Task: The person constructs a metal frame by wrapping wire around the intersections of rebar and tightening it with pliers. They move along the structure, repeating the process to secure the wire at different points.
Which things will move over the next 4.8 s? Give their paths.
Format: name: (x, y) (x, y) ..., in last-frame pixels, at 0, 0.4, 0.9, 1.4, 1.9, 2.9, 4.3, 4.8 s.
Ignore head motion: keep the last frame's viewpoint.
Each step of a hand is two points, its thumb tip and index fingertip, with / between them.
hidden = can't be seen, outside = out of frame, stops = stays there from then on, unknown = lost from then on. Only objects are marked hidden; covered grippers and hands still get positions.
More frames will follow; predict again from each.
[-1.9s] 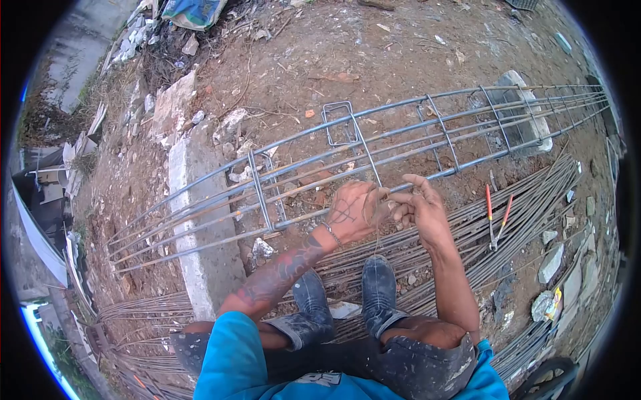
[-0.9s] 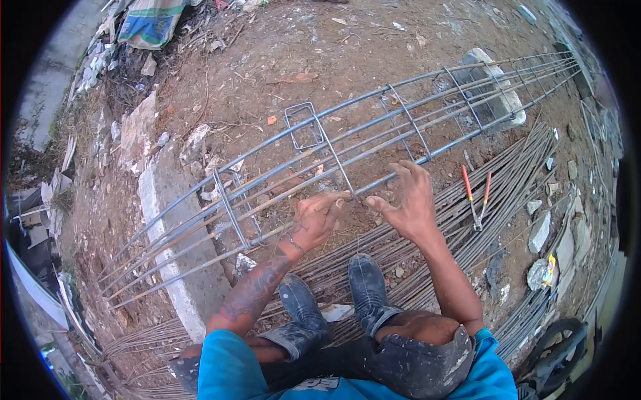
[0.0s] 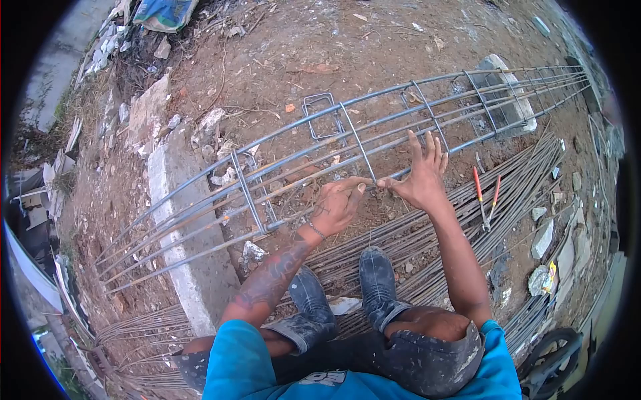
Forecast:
red-handled pliers: (487, 202) (487, 202) (487, 202) (487, 202) (486, 200) (451, 204) (378, 237) (381, 235)
thin tie wire bundle: (353, 205) (355, 205) (335, 216) (333, 216) (328, 215) (324, 216) (328, 224) (328, 225)
left hand: (362, 186)/(369, 181) (363, 186)/(370, 179) (355, 202)/(369, 187) (354, 205)/(363, 188) (351, 207)/(363, 190) (350, 203)/(361, 188) (353, 210)/(359, 192) (351, 213)/(360, 195)
right hand: (381, 184)/(413, 132) (378, 185)/(375, 195) (373, 184)/(376, 189) (418, 192)/(422, 194) (476, 211)/(492, 202) (454, 209)/(456, 203) (381, 248)/(380, 242) (381, 241)/(381, 241)

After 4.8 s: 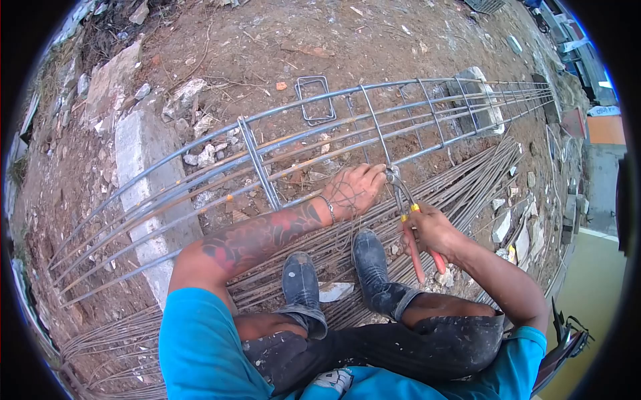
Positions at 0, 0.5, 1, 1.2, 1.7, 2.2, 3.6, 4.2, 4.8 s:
red-handled pliers: (410, 212) (423, 203) (423, 198) (431, 202) (430, 206) (427, 204) (421, 213) (420, 209) (424, 208)
thin tie wire bundle: (345, 205) (400, 191) (397, 194) (419, 199) (414, 202) (358, 91) (404, 202) (343, 104) (417, 198)
left hand: (369, 193)/(380, 176) (418, 202)/(424, 191) (429, 203)/(427, 191) (433, 220)/(435, 211) (434, 219)/(435, 206) (390, 95)/(371, 65) (428, 218)/(423, 207) (378, 112)/(359, 83) (425, 226)/(430, 203)
right hand: (409, 218)/(405, 218) (429, 219)/(432, 198) (436, 234)/(437, 235) (454, 219)/(455, 208) (441, 237)/(444, 231) (446, 236)/(449, 220) (442, 231)/(424, 236) (423, 245)/(438, 253) (432, 225)/(441, 220)

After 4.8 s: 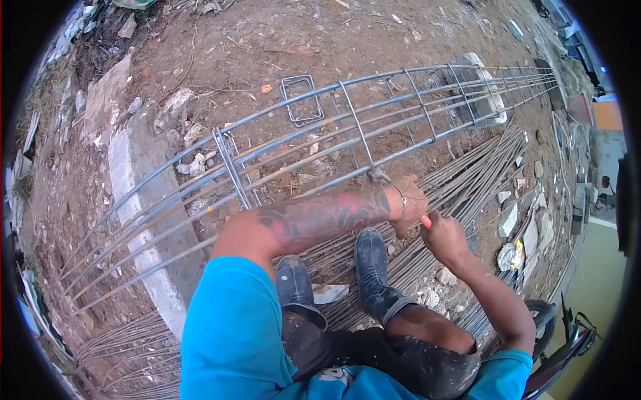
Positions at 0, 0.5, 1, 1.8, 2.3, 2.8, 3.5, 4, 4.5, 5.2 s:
red-handled pliers: (413, 210) (399, 216) (405, 217) (404, 209) (402, 205) (401, 212) (399, 224) (402, 209) stops
thin tie wire bundle: (405, 200) (382, 212) (389, 224) (396, 199) (402, 202) (397, 206) (364, 203) (412, 201) (438, 190) (435, 198)
left hand: (413, 230)/(420, 205) (406, 226)/(402, 218) (417, 230)/(418, 223) (400, 171)/(402, 182) (408, 184)/(410, 188) (397, 185)/(406, 192) (368, 200)/(364, 206) (417, 210)/(414, 216) (443, 225)/(436, 205) (446, 224)/(435, 220)
right hand: (424, 228)/(434, 222) (406, 249)/(404, 246) (416, 252)/(420, 242) (419, 240)/(431, 230) (420, 234)/(431, 219) (409, 250)/(403, 240) (420, 254)/(412, 245) (427, 192)/(423, 184) (464, 169)/(458, 171) (491, 138)/(485, 142)

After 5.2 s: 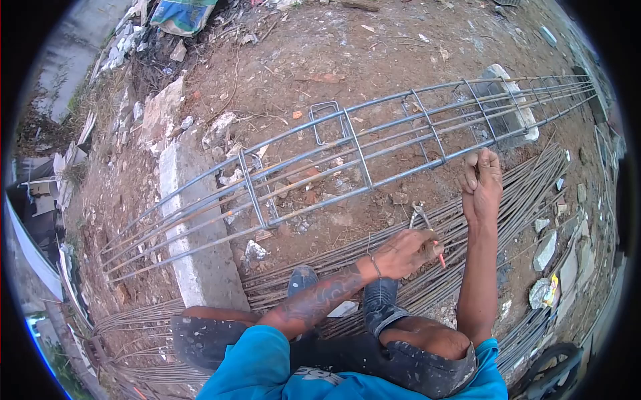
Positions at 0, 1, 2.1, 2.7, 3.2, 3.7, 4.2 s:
thin tie wire bundle: (426, 218) (388, 133) (348, 111) (340, 109) (339, 110) (342, 112) (339, 118)
left hand: (438, 247)/(433, 243) (378, 115)/(367, 115) (341, 99)/(340, 108) (340, 99)/(340, 105) (336, 99)/(337, 99) (333, 124)/(339, 114) (339, 125)/(334, 117)
right hand: (487, 151)/(481, 155) (410, 151)/(408, 158) (387, 131)/(385, 130) (349, 117)/(351, 118) (343, 120)/(353, 125) stops

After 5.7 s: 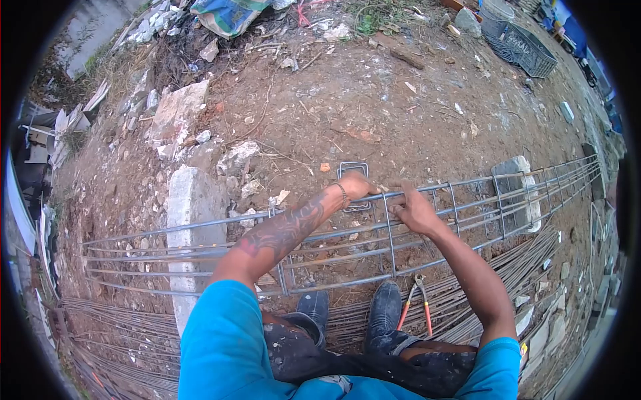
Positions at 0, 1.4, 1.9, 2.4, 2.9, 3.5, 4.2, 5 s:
red-handled pliers: (417, 302) (417, 302) (417, 302) (417, 302) (417, 302) (417, 302) (421, 305) (430, 186)
thin tie wire bundle: (383, 190) (409, 171) (376, 161) (368, 157) (373, 169) (366, 160) (367, 159) (373, 167)
left hand: (377, 192)/(376, 192) (375, 194)/(378, 189) (380, 192)/(380, 186) (376, 177)/(373, 187) (378, 185)/(370, 189) stops
right hand: (395, 209)/(392, 188) (394, 185)/(394, 184) (378, 174)/(381, 176) (385, 197)/(384, 187) (383, 194)/(385, 191) (452, 253)/(467, 241) (418, 318)/(425, 312) (453, 195)/(449, 187)

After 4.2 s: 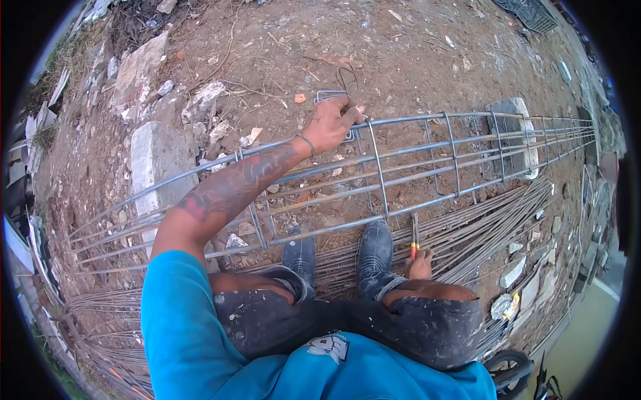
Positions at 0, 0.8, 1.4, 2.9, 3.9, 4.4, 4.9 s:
red-handled pliers: (415, 247) (421, 112) (386, 83) (384, 74) (385, 38) (405, 70) (392, 67)
thin tie wire bundle: (348, 82) (356, 92) (356, 99) (355, 115) hidden hidden hidden
left hand: (362, 112)/(354, 118) (360, 113)/(351, 117) (359, 114)/(350, 121) (358, 119)/(359, 115) (404, 88)/(393, 91) (413, 95)/(413, 91) (401, 89)/(386, 78)
right hand: (412, 261)/(419, 255) (458, 126)/(452, 115) (435, 85)/(427, 79) (404, 63)/(393, 42) (349, 16)/(415, 7) (431, 44)/(401, 23) (396, 1)/(406, 7)

